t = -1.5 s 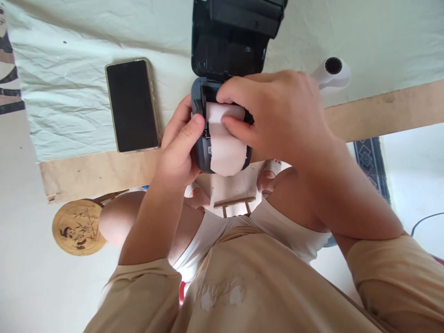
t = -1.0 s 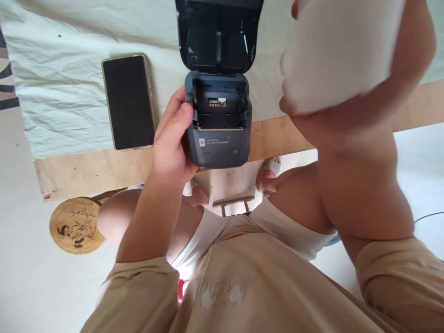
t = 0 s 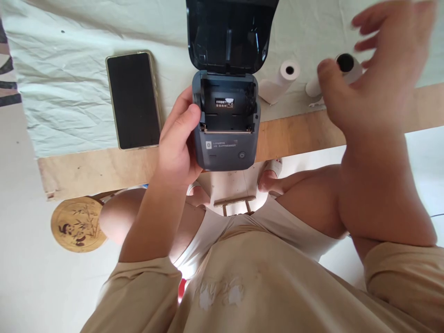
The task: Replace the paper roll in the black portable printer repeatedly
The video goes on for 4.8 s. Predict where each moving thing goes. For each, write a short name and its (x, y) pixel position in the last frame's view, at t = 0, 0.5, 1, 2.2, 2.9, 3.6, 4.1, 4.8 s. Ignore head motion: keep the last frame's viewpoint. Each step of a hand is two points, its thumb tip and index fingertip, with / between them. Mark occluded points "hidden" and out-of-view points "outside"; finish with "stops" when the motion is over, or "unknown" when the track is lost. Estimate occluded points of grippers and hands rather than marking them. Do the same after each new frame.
black portable printer: (226, 113) (230, 112) (232, 113) (233, 115) (236, 117) (232, 113) (232, 112) (230, 118)
white paper roll with wide black core: (336, 74) (357, 51) (288, 79) (243, 113) (240, 107) (236, 127) (236, 141) (233, 157)
left hand: (195, 102)/(211, 85) (198, 103)/(214, 85) (204, 103)/(217, 87) (205, 111)/(216, 85) (227, 135)/(223, 86) (232, 136)/(221, 86) (235, 149)/(210, 77) (216, 130)/(217, 94)
right hand: (321, 82)/(342, 35) (347, 74)/(380, 10) (264, 113)/(263, 74) (276, 101)/(259, 92) (255, 116)/(256, 96) (265, 132)/(255, 120) (265, 116)/(261, 115) (245, 127)/(255, 58)

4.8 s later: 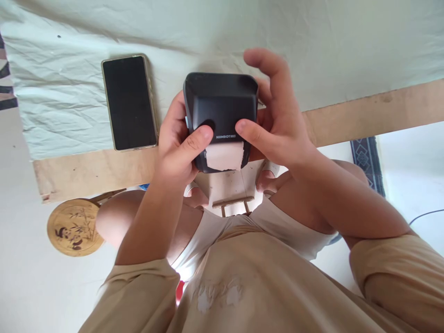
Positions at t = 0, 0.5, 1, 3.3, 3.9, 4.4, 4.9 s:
white paper roll with wide black core: (224, 155) (222, 157) (225, 155) (227, 115) (234, 122) (334, 54) (310, 66)
left hand: (206, 130)/(208, 95) (204, 128)/(206, 94) (178, 106)/(207, 90) (202, 108)/(216, 90) (205, 118)/(222, 103) (197, 114)/(215, 89) (196, 118)/(219, 94)
right hand: (237, 127)/(243, 61) (232, 133)/(229, 73) (235, 127)/(232, 74) (265, 49)/(267, 73) (244, 127)/(233, 109) (349, 34)/(326, 43) (297, 85)/(306, 56)

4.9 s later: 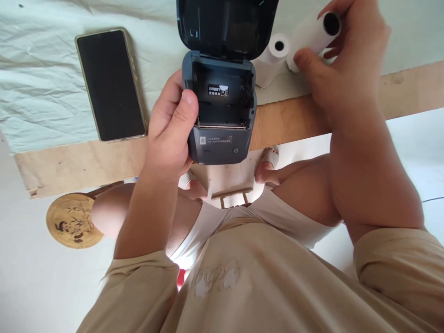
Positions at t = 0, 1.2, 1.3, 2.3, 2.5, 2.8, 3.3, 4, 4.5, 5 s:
black portable printer: (220, 102) (219, 101) (219, 101) (219, 101) (218, 104) (218, 103) (217, 100) (218, 98) (218, 98) (217, 89)
white paper roll with narrow core: (273, 56) (276, 68) (279, 74) (241, 80) (232, 81) (219, 92) (219, 111) (221, 113) (220, 108) (223, 119)
white paper roll with wide black core: (314, 40) (322, 27) stops
left hand: (182, 100)/(209, 73) (185, 90)/(208, 73) (186, 90)/(208, 73) (187, 88)/(211, 74) (184, 92)/(210, 76) (188, 92)/(210, 76) (192, 113)/(207, 77) (217, 136)/(208, 74) (218, 137)/(210, 75) (222, 154)/(200, 63)
right hand: (299, 64)/(310, 29) (283, 64)/(273, 38) (276, 70)/(268, 51) unknown

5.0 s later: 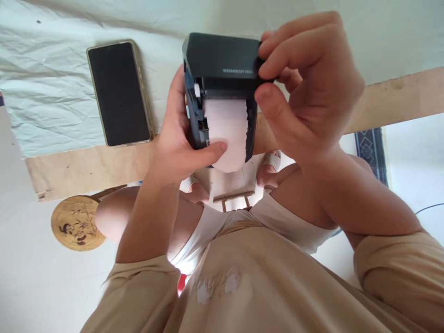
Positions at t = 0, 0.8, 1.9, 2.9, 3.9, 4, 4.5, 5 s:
black portable printer: (221, 97) (221, 106) (220, 109) (218, 106) (239, 115) (236, 115) (221, 106) (217, 104)
white paper roll with narrow core: (226, 125) (229, 148) hidden (221, 147) (238, 124) (240, 122) (308, 57) (270, 75)

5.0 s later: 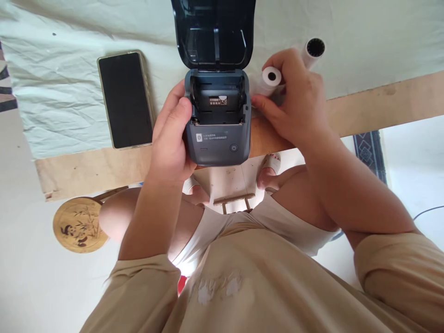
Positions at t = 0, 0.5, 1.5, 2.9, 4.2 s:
white paper roll with wide black core: (312, 54) (312, 54) hidden (227, 124) (225, 153)
left hand: (186, 97)/(197, 80) (187, 99)/(199, 81) (197, 104)/(201, 79) (225, 141)/(204, 76) (212, 130)/(210, 87)
right hand: (255, 101)/(260, 77) (301, 78)/(316, 19) unknown

